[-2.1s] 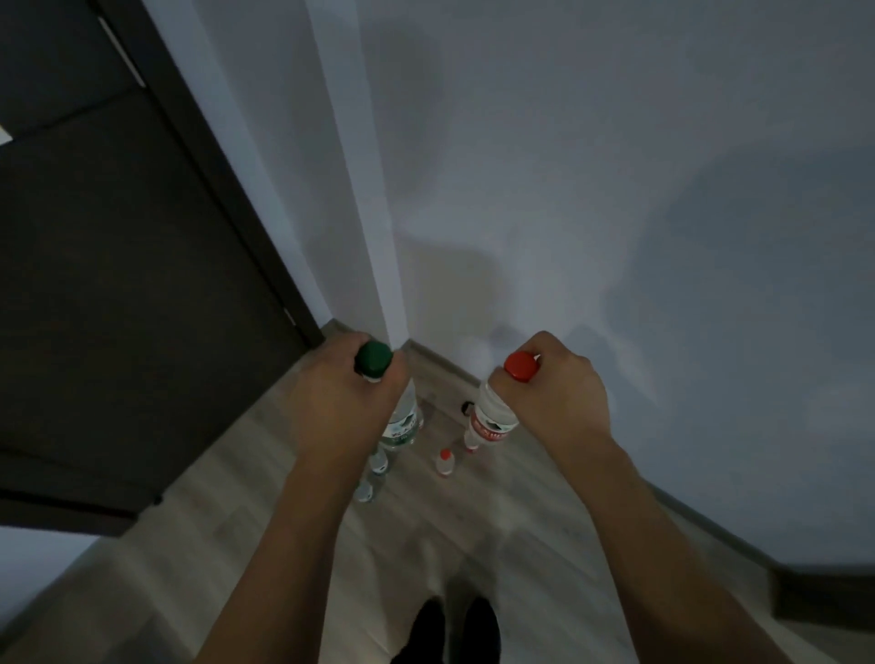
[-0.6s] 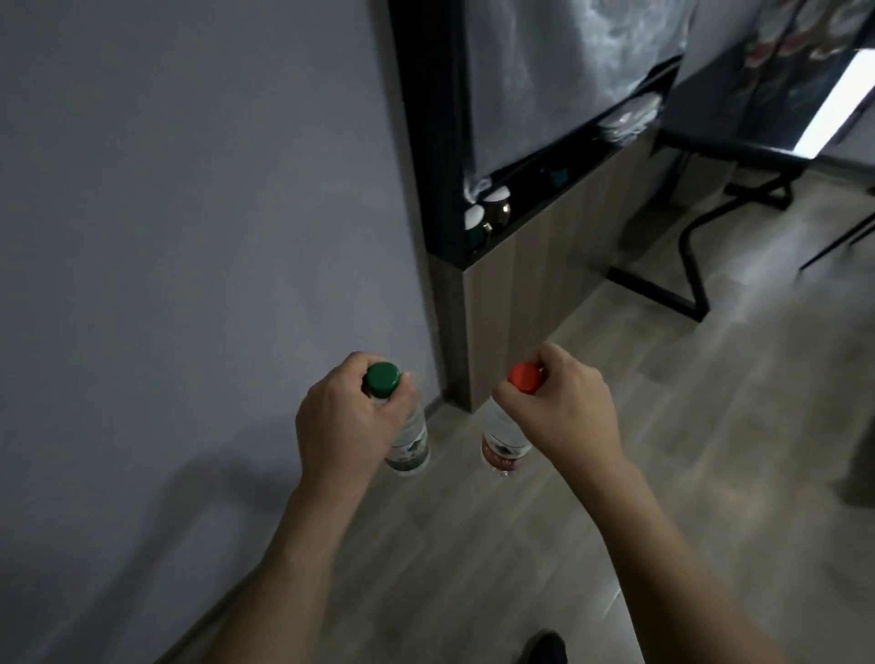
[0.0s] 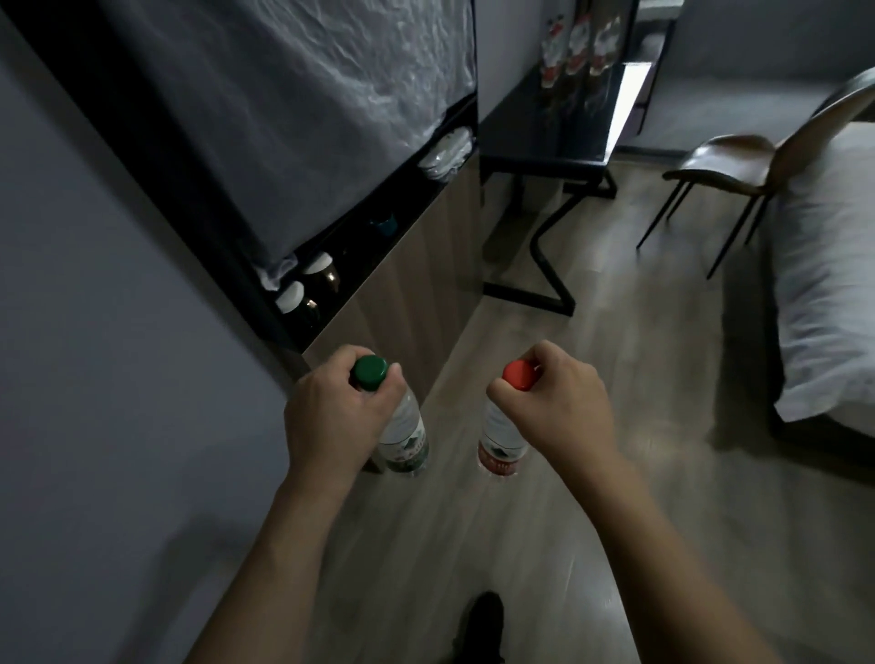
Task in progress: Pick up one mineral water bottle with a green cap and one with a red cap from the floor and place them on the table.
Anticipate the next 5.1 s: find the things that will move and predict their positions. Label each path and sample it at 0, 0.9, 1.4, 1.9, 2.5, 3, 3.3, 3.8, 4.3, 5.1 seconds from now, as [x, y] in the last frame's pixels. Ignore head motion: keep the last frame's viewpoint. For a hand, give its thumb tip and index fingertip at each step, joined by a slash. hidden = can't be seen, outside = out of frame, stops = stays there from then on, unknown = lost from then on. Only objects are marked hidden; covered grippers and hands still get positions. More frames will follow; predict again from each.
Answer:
green-capped water bottle: [396, 424] [545, 204] [597, 137] [602, 110] [618, 82] [638, 48] [623, 56] [594, 46] [577, 65] [573, 68]
red-capped water bottle: [505, 427] [619, 224] [657, 151] [654, 118] [662, 93] [679, 57] [657, 62] [625, 48] [592, 64] [590, 69]
left hand: [397, 367]/[379, 376] [570, 132]/[557, 138] [624, 71]/[612, 75] [627, 49]/[616, 55] [641, 28]/[635, 30] outside/[653, 1] [640, 10]/[635, 13] [608, 6]/[602, 8] [589, 30]/[584, 30] [581, 28]/[573, 24]
right hand: [496, 380]/[518, 380] [628, 153]/[642, 155] [676, 83]/[687, 87] [662, 60]/[672, 60] [673, 38]/[682, 39] [690, 8]/[697, 8] [664, 14]/[667, 18] [630, 8]/[635, 8] [597, 28]/[600, 30] [592, 19]/[592, 12]

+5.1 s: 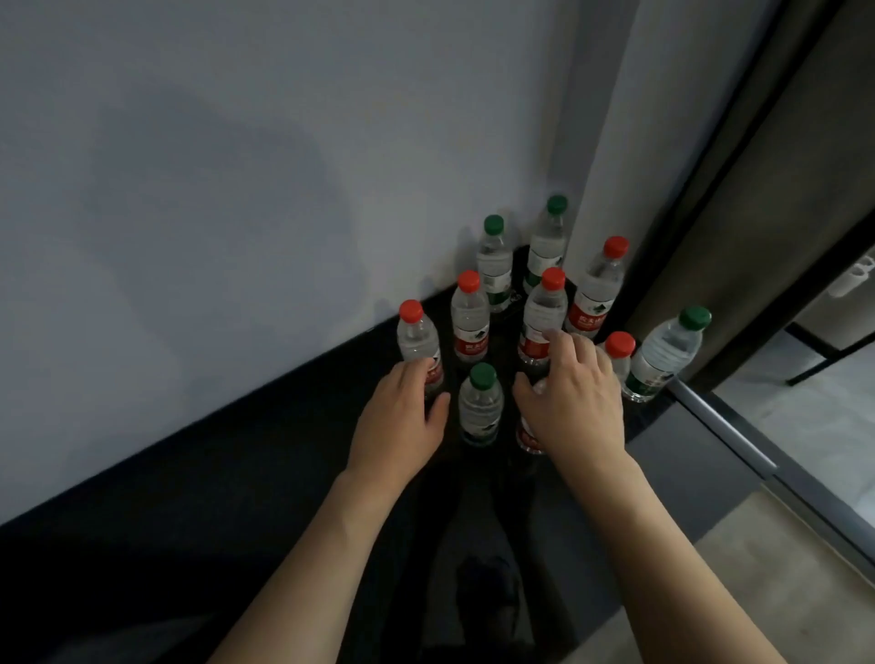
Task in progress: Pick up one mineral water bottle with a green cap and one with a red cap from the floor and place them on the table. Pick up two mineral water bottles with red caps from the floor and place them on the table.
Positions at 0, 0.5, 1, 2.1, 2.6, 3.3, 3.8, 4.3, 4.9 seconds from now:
left hand: [448, 397]/[438, 359] [142, 539]/[121, 496] outside unknown
right hand: [521, 375]/[549, 335] [255, 503]/[268, 432] outside unknown

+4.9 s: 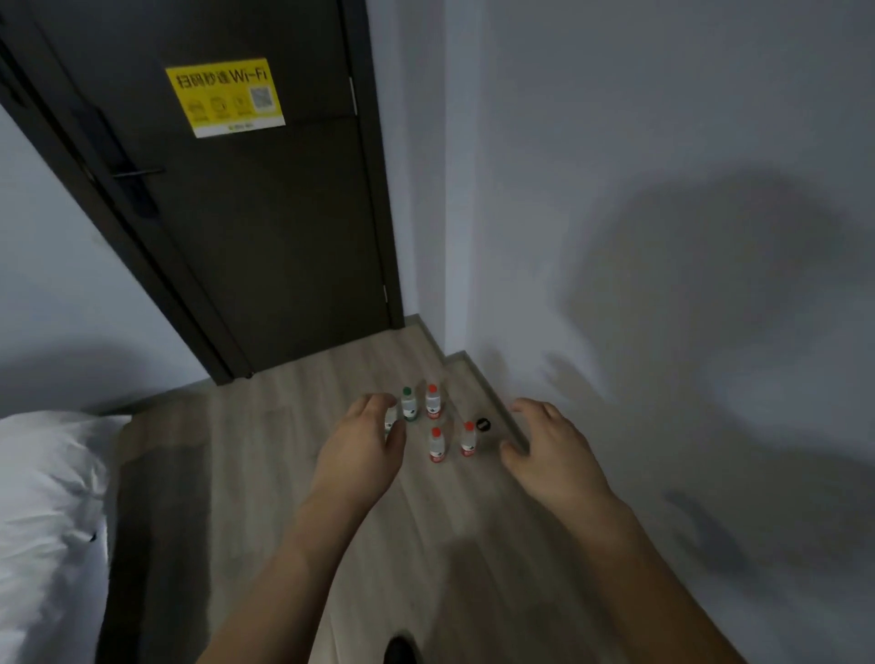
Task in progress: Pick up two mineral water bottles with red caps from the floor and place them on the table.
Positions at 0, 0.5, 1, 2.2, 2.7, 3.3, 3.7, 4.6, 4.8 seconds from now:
red-capped water bottle: [436, 444] [436, 444] [436, 444] [406, 328] [393, 267] [470, 290] [593, 409] hidden hidden
red-capped water bottle: [469, 438] [469, 438] [469, 438] [436, 336] [457, 286] [519, 338] [635, 519] hidden hidden
left hand: [400, 420]/[391, 399] [390, 328]/[388, 317] [409, 361]/[407, 355] [411, 317]/[404, 312] [399, 235]/[394, 224] [479, 259]/[478, 255] [614, 384]/[614, 375] unknown
right hand: [506, 440]/[511, 407] [459, 348]/[473, 333] [452, 372]/[458, 364] [435, 321]/[443, 316] [454, 246]/[461, 247] [531, 297]/[541, 301] [673, 483]/[690, 504] unknown

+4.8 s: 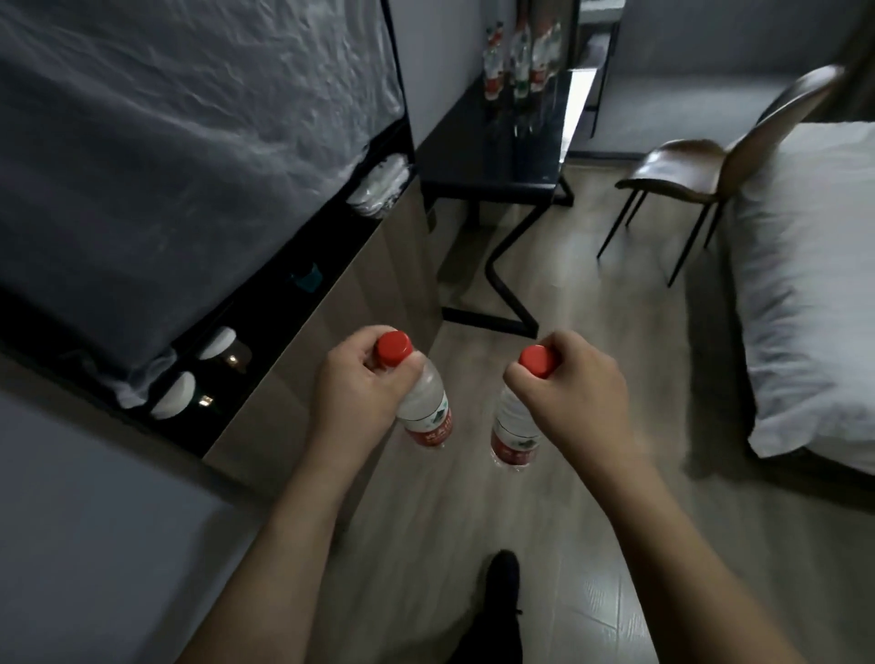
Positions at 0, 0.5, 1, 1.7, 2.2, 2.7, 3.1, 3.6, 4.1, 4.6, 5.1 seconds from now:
red-capped water bottle: [421, 396] [504, 260] [578, 193] [615, 133] [607, 86] [590, 58] [555, 81] [502, 86] [477, 108] [472, 117] [468, 115]
red-capped water bottle: [518, 415] [576, 240] [664, 155] [687, 85] [674, 33] [646, 5] [597, 26] [532, 23] [496, 49] stops
left hand: [418, 358]/[408, 353] [524, 202]/[513, 200] [611, 130]/[606, 124] [646, 65]/[641, 65] [631, 22]/[629, 18] outside [571, 16]/[569, 16] [514, 26]/[512, 24] [487, 50]/[483, 47] [481, 57]/[478, 55] [480, 51]/[467, 53]
right hand: [516, 367]/[538, 371] [575, 213]/[592, 212] [662, 134]/[676, 136] [684, 69]/[695, 70] [671, 22]/[682, 21] [639, 2]/[645, 1] [589, 20]/[593, 20] [527, 21]/[530, 20] [491, 50]/[493, 49] [484, 59]/[485, 53] [486, 30]/[481, 26]

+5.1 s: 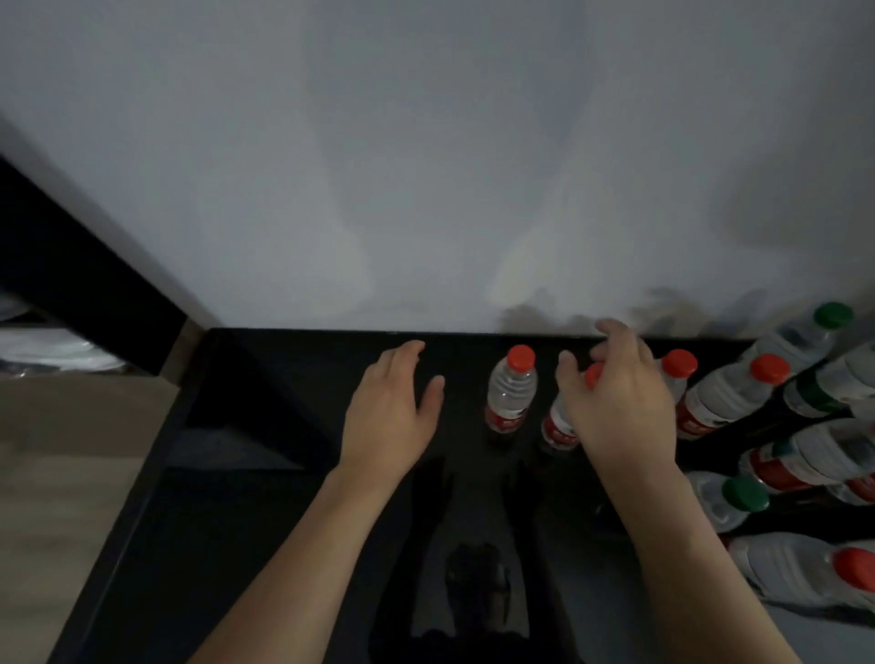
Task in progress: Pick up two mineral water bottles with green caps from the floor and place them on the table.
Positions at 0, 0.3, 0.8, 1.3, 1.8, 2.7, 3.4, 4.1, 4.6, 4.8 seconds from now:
left hand: [440, 378]/[418, 341] [255, 425]/[230, 389] outside outside outside outside outside outside outside outside
right hand: [565, 356]/[600, 322] [336, 398]/[352, 342] outside outside outside outside outside outside outside outside

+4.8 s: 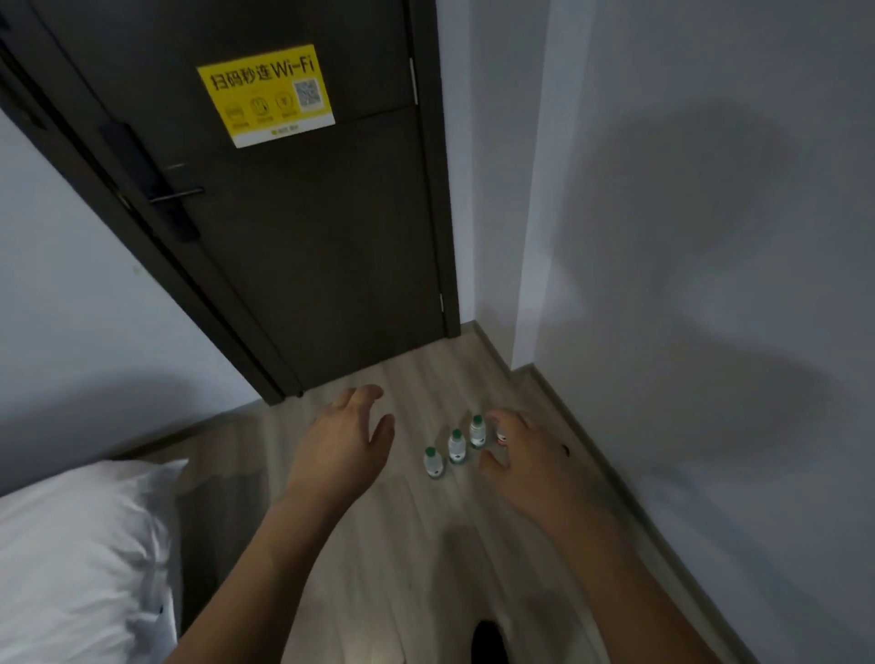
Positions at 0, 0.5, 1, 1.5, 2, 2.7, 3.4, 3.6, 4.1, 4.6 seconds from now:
green-capped water bottle: [433, 461] [433, 461] [433, 461] [431, 455] [403, 346] [448, 297] [715, 520] outside hidden hidden
green-capped water bottle: [457, 446] [457, 446] [457, 446] [454, 442] [447, 358] [513, 329] outside outside hidden hidden
left hand: [391, 413]/[378, 387] [390, 351]/[386, 337] [421, 424]/[418, 414] [433, 444]/[429, 437] [406, 332]/[397, 327] [459, 265]/[452, 258] [785, 516]/[774, 492] outside unknown
right hand: [481, 446]/[485, 409] [450, 364]/[454, 346] [448, 426]/[450, 412] [450, 434]/[457, 426] [441, 344]/[453, 341] [518, 291]/[533, 296] outside outside unknown

